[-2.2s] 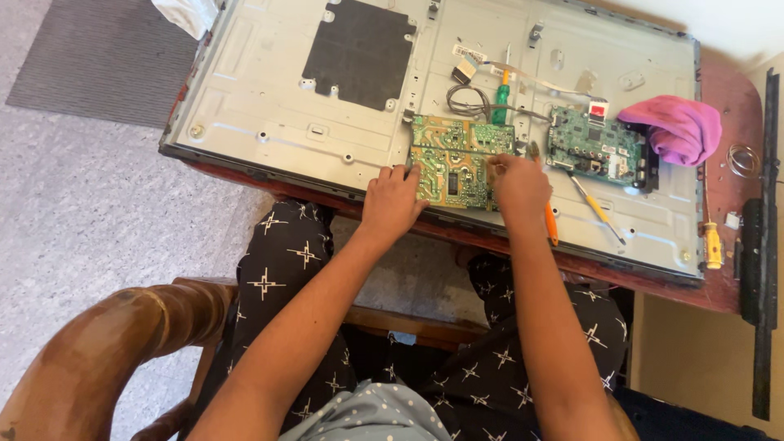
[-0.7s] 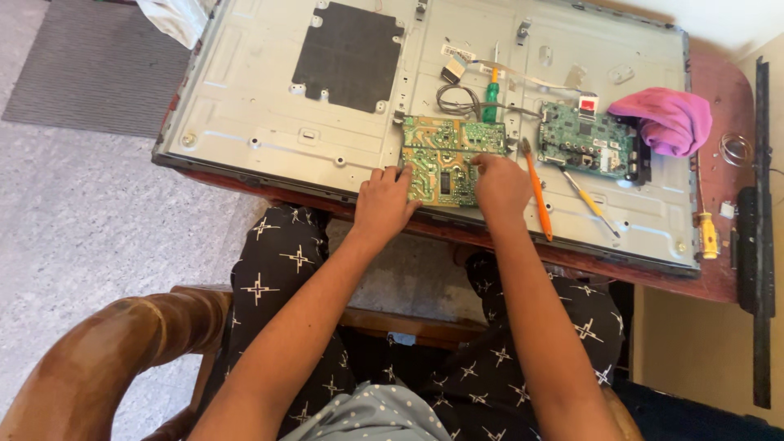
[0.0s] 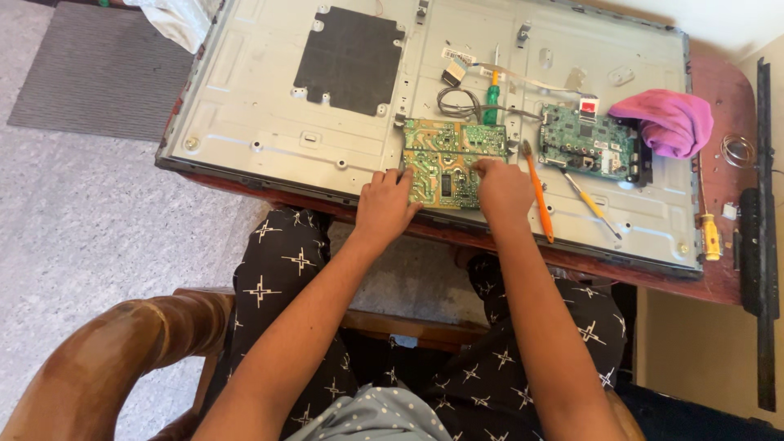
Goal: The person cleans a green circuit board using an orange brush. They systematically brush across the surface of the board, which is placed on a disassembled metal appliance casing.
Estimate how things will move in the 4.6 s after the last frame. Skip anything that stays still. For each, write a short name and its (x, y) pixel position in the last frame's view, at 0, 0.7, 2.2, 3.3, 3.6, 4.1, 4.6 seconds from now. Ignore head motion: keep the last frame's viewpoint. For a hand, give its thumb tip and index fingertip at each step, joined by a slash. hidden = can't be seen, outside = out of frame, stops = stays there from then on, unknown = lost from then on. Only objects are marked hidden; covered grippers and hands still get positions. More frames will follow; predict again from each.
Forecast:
orange brush: (538, 191) (538, 191) (538, 191) (543, 173) (457, 194) (460, 196) (477, 196)
small metal blade: (475, 169) (475, 169) (474, 171) (552, 174) hidden hidden hidden
right hand: (481, 169)/(476, 168) (482, 171)/(475, 169) (483, 173)/(477, 168) (547, 183)/(553, 165) (459, 203)/(459, 185) (472, 212)/(463, 186) (479, 207)/(472, 197)

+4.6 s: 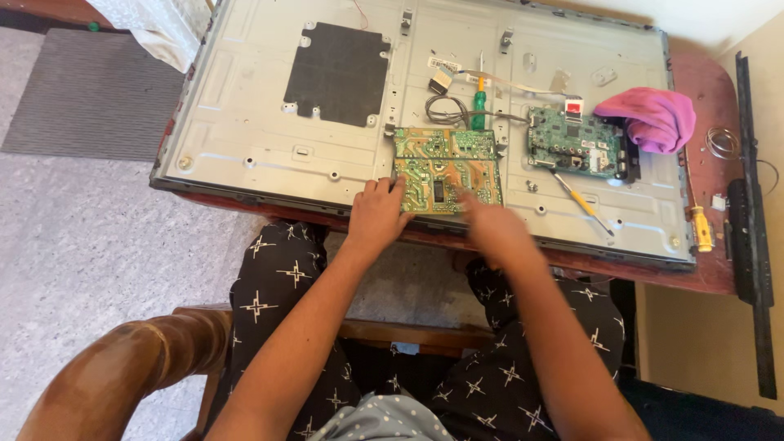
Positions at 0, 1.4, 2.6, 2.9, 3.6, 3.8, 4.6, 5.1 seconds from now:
orange brush: (467, 200) (522, 209) (504, 185) stops
small metal blade: hidden (512, 195) (458, 148) (456, 149) (458, 146) (456, 144) (452, 152) (449, 146)
left hand: (411, 217)/(402, 176) (411, 217)/(401, 178) (416, 221)/(403, 175) (416, 225)/(403, 177) (421, 228)/(401, 187) (413, 225)/(396, 203) (436, 206)/(431, 200) (439, 228)/(434, 221)
right hand: (469, 211)/(462, 201) (515, 209)/(520, 187) (467, 149)/(456, 148) (470, 146)/(455, 147) (471, 144)/(457, 148) (471, 147)/(455, 147) (464, 153)/(452, 150) (464, 146)/(451, 148)

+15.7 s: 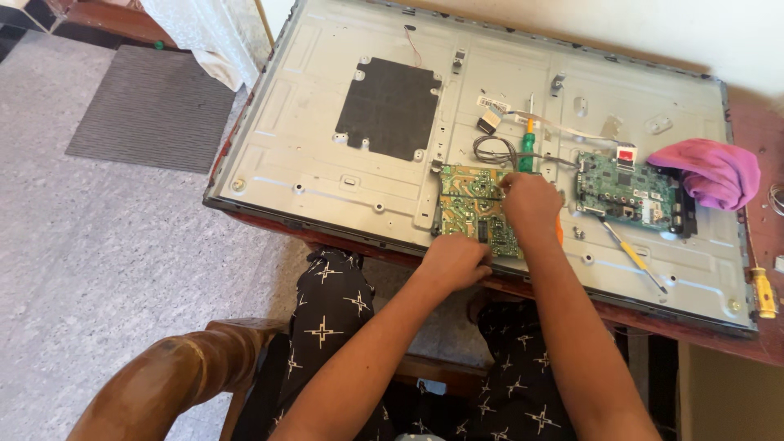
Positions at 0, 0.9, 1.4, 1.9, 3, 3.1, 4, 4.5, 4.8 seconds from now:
orange brush: (560, 229) (560, 229) (560, 229) (560, 229) (560, 229) (560, 229) (503, 223) (488, 223) (542, 208)
small metal blade: (502, 187) (502, 189) (502, 192) (498, 187) (565, 217) (558, 224) hidden hidden hidden
right hand: (511, 191)/(503, 186) (510, 194)/(501, 188) (510, 195)/(502, 191) (507, 193)/(499, 187) (558, 223)/(574, 221) (551, 233)/(569, 228) (499, 223)/(494, 204) (488, 224)/(481, 205) (534, 202)/(530, 187)

